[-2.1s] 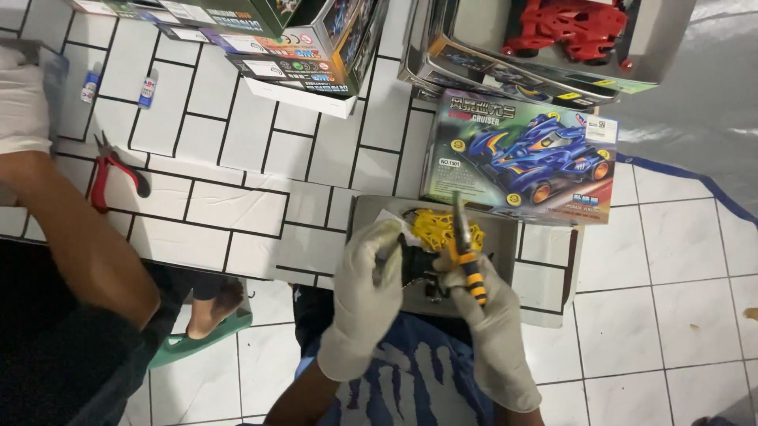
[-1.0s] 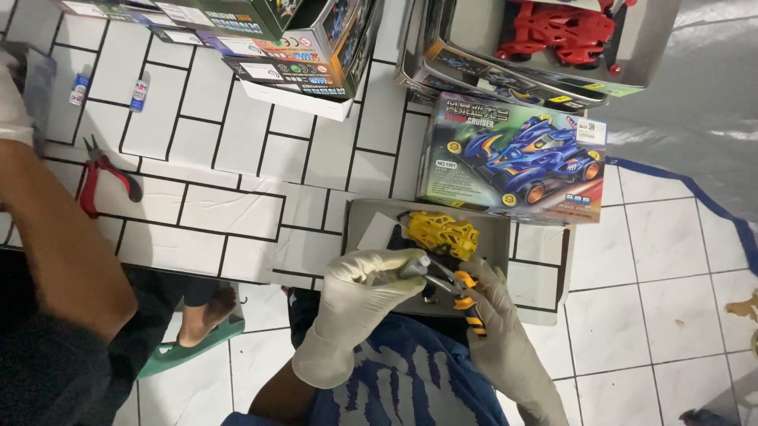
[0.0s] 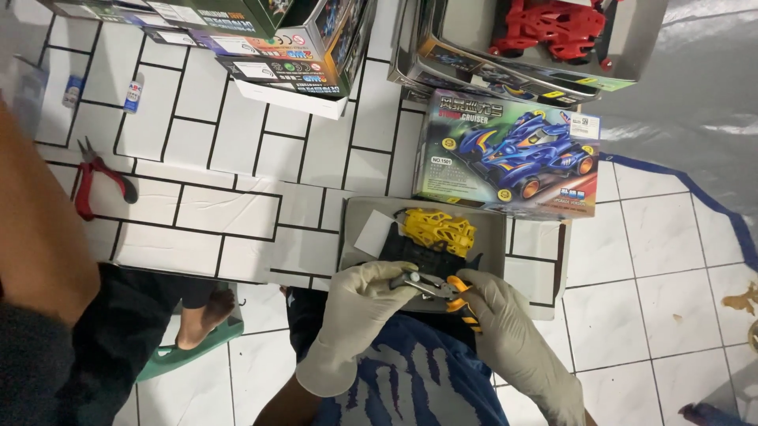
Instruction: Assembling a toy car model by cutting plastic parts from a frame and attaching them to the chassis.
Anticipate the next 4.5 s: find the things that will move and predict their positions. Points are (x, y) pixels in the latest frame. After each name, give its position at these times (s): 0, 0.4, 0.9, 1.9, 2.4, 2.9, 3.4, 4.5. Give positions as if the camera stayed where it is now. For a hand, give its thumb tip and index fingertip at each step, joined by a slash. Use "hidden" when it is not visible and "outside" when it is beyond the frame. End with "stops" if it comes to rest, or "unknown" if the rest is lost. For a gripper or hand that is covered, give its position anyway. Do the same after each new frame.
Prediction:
yellow and black needle-nose pliers: (451, 293) (444, 295) (447, 306) (454, 312) (450, 313) (438, 306) (459, 316) (465, 316)
small blue and white glue tube: (405, 279) (394, 281) (395, 287) (399, 293) (405, 297) (399, 287) (406, 303) (409, 304)
left hand: (420, 290)/(415, 268) (407, 290)/(405, 275) (410, 297)/(403, 277) (413, 304)/(408, 286) (416, 306)/(412, 291) (415, 294)/(402, 277) (418, 315)/(414, 293) (423, 312)/(420, 296)
right hand: (491, 327)/(455, 293) (479, 330)/(447, 296) (489, 350)/(449, 291) (490, 347)/(455, 301) (483, 345)/(453, 309) (461, 340)/(444, 304) (494, 350)/(460, 310) (510, 341)/(472, 310)

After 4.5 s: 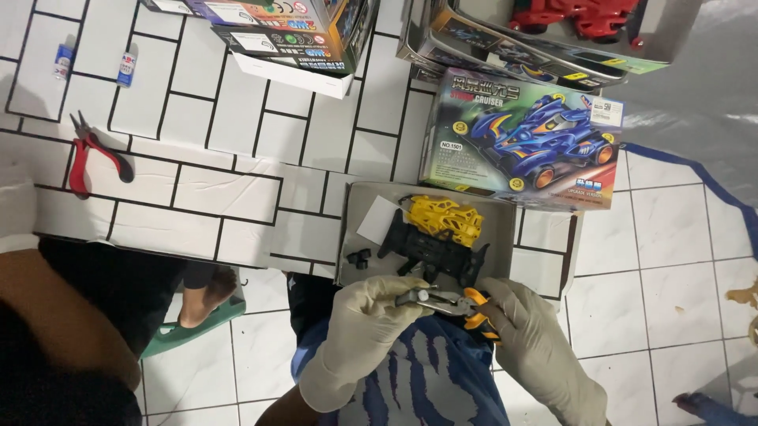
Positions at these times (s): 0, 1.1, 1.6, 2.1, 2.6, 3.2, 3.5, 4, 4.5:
yellow and black needle-nose pliers: (469, 308) (449, 309) (435, 311) (448, 314) (451, 318) (439, 314) (442, 311) (459, 314) (458, 314)
small blue and white glue tube: (412, 296) (398, 279) (393, 269) (401, 282) (408, 295) (405, 274) (404, 275) (409, 289) (410, 288)
left hand: (427, 305)/(424, 288) (414, 289)/(407, 267) (411, 277)/(399, 256) (412, 292)/(412, 275) (394, 293)/(411, 299) (408, 280)/(407, 274) (410, 284)/(409, 274) (398, 283)/(420, 290) (404, 284)/(422, 282)
right hand: (514, 334)/(477, 303) (458, 350)/(444, 312) (442, 349)/(429, 323) (452, 360)/(448, 307) (472, 356)/(449, 299) (463, 359)/(434, 318) (462, 356)/(432, 317) (468, 344)/(453, 303) (484, 342)/(460, 304)

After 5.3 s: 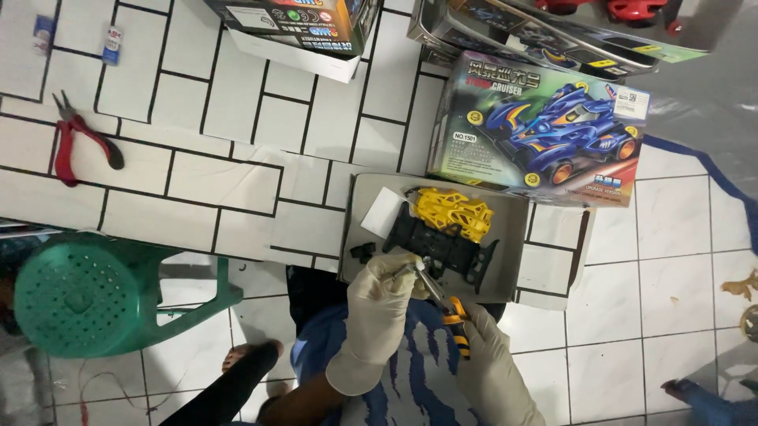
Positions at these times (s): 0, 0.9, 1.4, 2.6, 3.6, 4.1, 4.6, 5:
yellow and black needle-nose pliers: (450, 310) (449, 314) (439, 309) (440, 310) (432, 306) (464, 319) (477, 281) (357, 247)
small blue and white glue tube: (411, 267) (408, 282) (405, 273) (403, 276) (404, 260) (392, 248) (378, 236) (377, 237)
left hand: (412, 273)/(413, 261) (410, 278)/(421, 280) (414, 278)/(408, 264) (414, 282)/(401, 267) (411, 263)/(399, 256) (398, 258)/(405, 243) (432, 278)/(420, 259) (365, 261)/(387, 249)
right hand: (471, 348)/(451, 312) (465, 338)/(453, 301) (438, 351)/(441, 305) (445, 355)/(441, 307) (433, 343)/(434, 310) (475, 346)/(448, 322) (483, 323)/(477, 300) (414, 324)/(420, 264)

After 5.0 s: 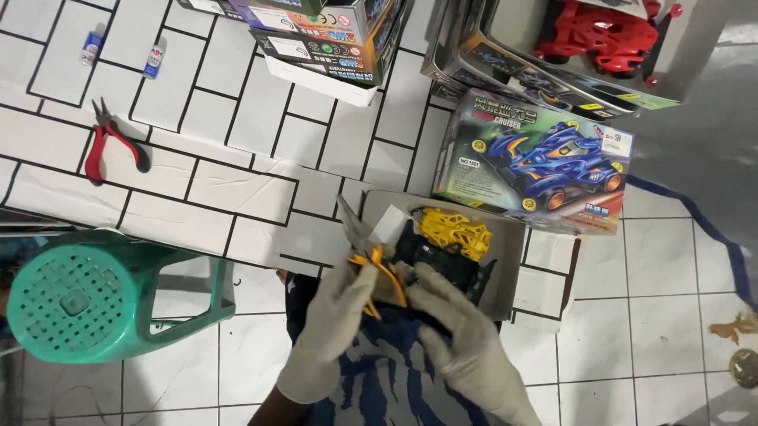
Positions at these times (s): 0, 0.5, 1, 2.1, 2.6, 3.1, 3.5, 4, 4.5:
yellow and black needle-nose pliers: (367, 253) (295, 219) (434, 272) (261, 183) stops
left hand: (375, 265)/(393, 259) (298, 224)/(313, 213) (432, 278)/(446, 270) (268, 188)/(254, 191) (371, 247)/(357, 221) (358, 235)/(357, 216) (364, 240)/(356, 219) (378, 248)/(359, 221) (350, 235)/(352, 230)
right hand: (418, 327)/(424, 274) (508, 287)/(496, 267) (447, 311)/(441, 291) (517, 277)/(526, 255) (507, 278)/(514, 254) (509, 263)/(514, 262) (523, 275)/(515, 270) (548, 262)/(555, 263) (511, 275)/(515, 256)

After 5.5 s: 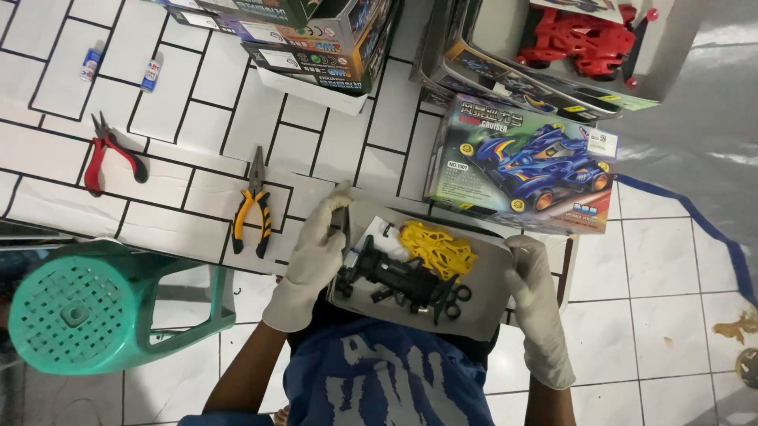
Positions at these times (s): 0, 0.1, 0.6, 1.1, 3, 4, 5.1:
grey cardboard box tray with toy car parts: (420, 269) (419, 271) (418, 276) (419, 275) (363, 281) hidden hidden
box lid with white race car picture: hidden hidden (430, 227) (433, 228) hidden (420, 267) (407, 261)
left hand: (347, 231)/(358, 200) (342, 226)/(355, 196) (334, 220)/(366, 201) (347, 212)/(368, 197) (283, 232)/(278, 243) (334, 272)/(324, 241) (355, 229)/(337, 201)
right hand: (508, 272)/(505, 246) (498, 253)/(498, 242) (504, 260)/(497, 254) (505, 254)/(502, 250) unknown

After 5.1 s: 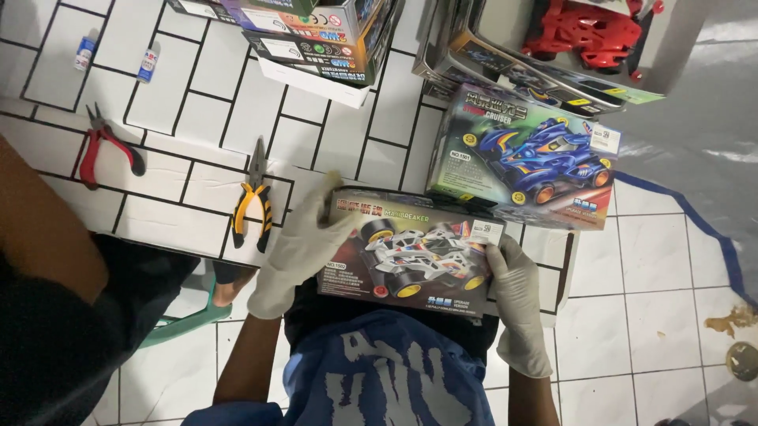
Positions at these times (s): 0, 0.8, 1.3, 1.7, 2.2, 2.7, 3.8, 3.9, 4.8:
box lid with white race car picture: (410, 256) (417, 259) (418, 262) (423, 268) (418, 270) (417, 264) (418, 264) (418, 265) (414, 273)
left hand: (358, 222)/(339, 195) (356, 207)/(354, 189) (344, 210)/(352, 189) (364, 236)/(356, 210) (357, 223)/(350, 213) (355, 223)/(348, 184) (359, 233)/(346, 199) (360, 234)/(348, 203) (333, 210)/(339, 198)
right hand: (479, 244)/(479, 237) (485, 236)/(489, 227) (494, 241)/(501, 214) (489, 238)/(494, 230) (490, 239)/(493, 228) (499, 241)/(499, 231) (487, 230)/(489, 226) stops

